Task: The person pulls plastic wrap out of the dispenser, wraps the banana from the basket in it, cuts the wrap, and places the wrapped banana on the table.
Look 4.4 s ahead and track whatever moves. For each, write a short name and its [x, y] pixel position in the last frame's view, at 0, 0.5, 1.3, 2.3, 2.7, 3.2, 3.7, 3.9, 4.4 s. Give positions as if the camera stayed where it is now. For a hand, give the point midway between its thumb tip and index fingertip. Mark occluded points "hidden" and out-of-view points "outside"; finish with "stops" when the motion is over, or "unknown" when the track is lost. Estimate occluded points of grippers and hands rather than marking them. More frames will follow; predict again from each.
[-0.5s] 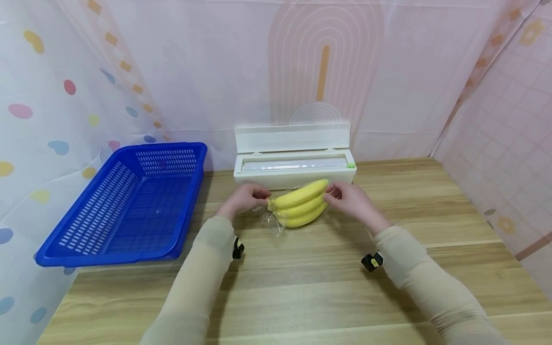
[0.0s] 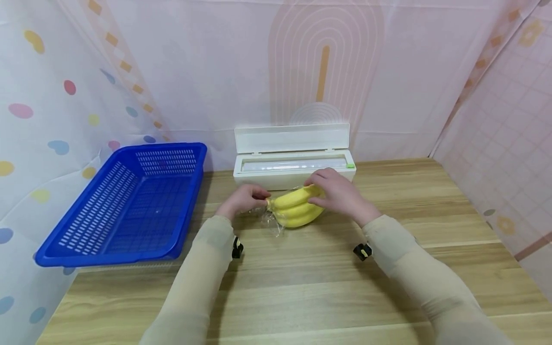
left hand: [256, 199] [256, 200] [257, 203] [268, 217] [273, 224] [289, 234] [298, 234] [293, 220] [281, 206]
right hand: [294, 193] [287, 198] [288, 200] [304, 214] [303, 212] [309, 213] [314, 206] [309, 200] [305, 214]

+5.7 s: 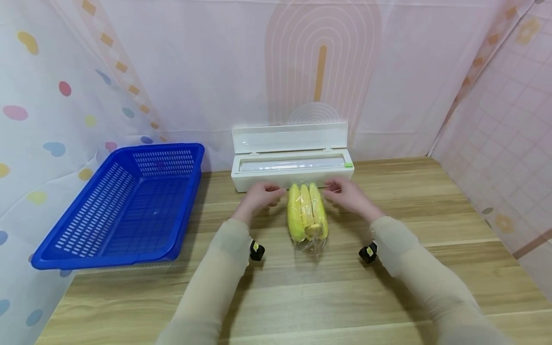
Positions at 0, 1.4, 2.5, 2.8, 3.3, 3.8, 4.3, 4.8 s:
bunch of yellow bananas in plastic wrap: [307, 212] [301, 219] [302, 224] stops
left hand: [271, 190] [279, 193] [282, 204] stops

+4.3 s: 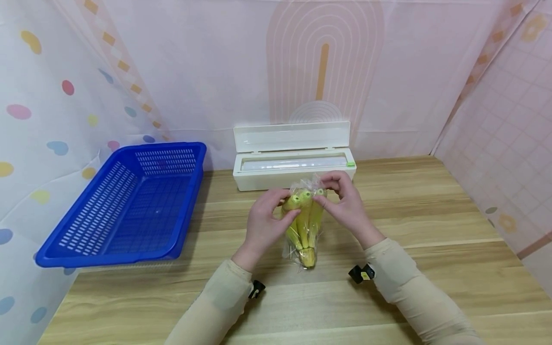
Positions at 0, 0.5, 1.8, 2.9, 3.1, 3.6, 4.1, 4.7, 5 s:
left hand: [284, 203] [284, 200] [280, 186] [289, 200] [289, 200] [289, 201] [289, 201] [285, 195] [273, 191]
right hand: [305, 188] [305, 187] [301, 191] [298, 191] [298, 191] [294, 193] [295, 193] [301, 190] [303, 191]

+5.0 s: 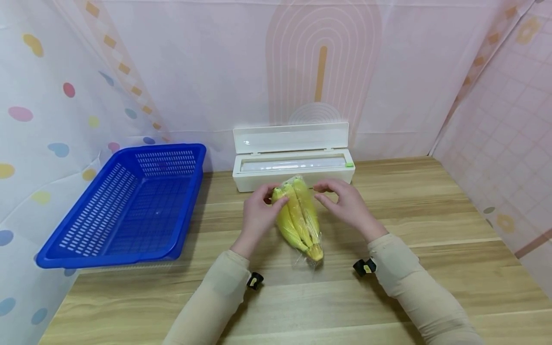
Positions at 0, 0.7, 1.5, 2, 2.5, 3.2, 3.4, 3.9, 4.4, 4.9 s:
bunch of yellow bananas in plastic wrap: [298, 218] [290, 214] [285, 216] [284, 217] [285, 218] stops
left hand: [272, 192] [257, 198] [250, 202] [247, 207] [251, 219] [243, 223] [247, 206] [254, 200] [259, 212] [264, 221]
right hand: [302, 192] [306, 197] [307, 204] [307, 213] [301, 215] [306, 203] [311, 204] [312, 226] [300, 220] [295, 214]

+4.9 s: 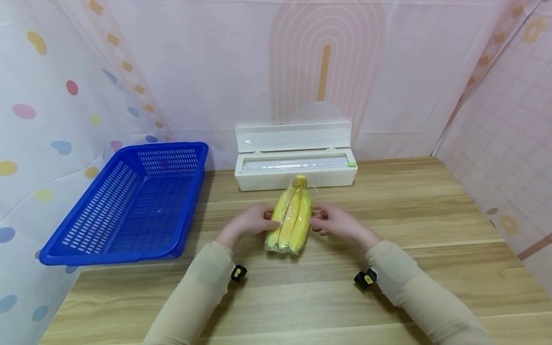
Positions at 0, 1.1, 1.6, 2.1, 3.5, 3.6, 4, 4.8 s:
left hand: [266, 220] [271, 211] [270, 209] [270, 205] [283, 204] stops
right hand: [297, 213] [296, 201] [297, 200] [298, 200] [297, 201] [297, 201] [298, 199] [303, 204]

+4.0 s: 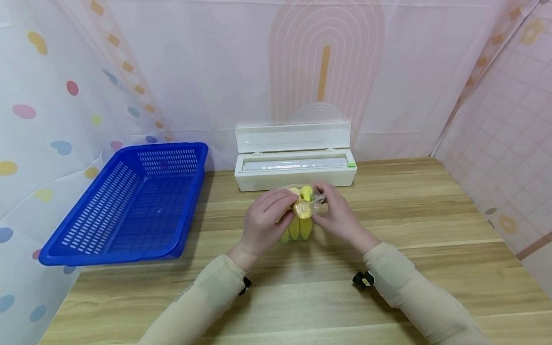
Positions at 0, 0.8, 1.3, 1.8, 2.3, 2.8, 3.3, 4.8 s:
left hand: [284, 203] [285, 205] [291, 208] [292, 208] [290, 208] [288, 209] [290, 211] [293, 211]
right hand: [298, 199] [303, 203] [312, 200] [301, 195] [293, 199] [288, 200] [289, 192] [291, 194]

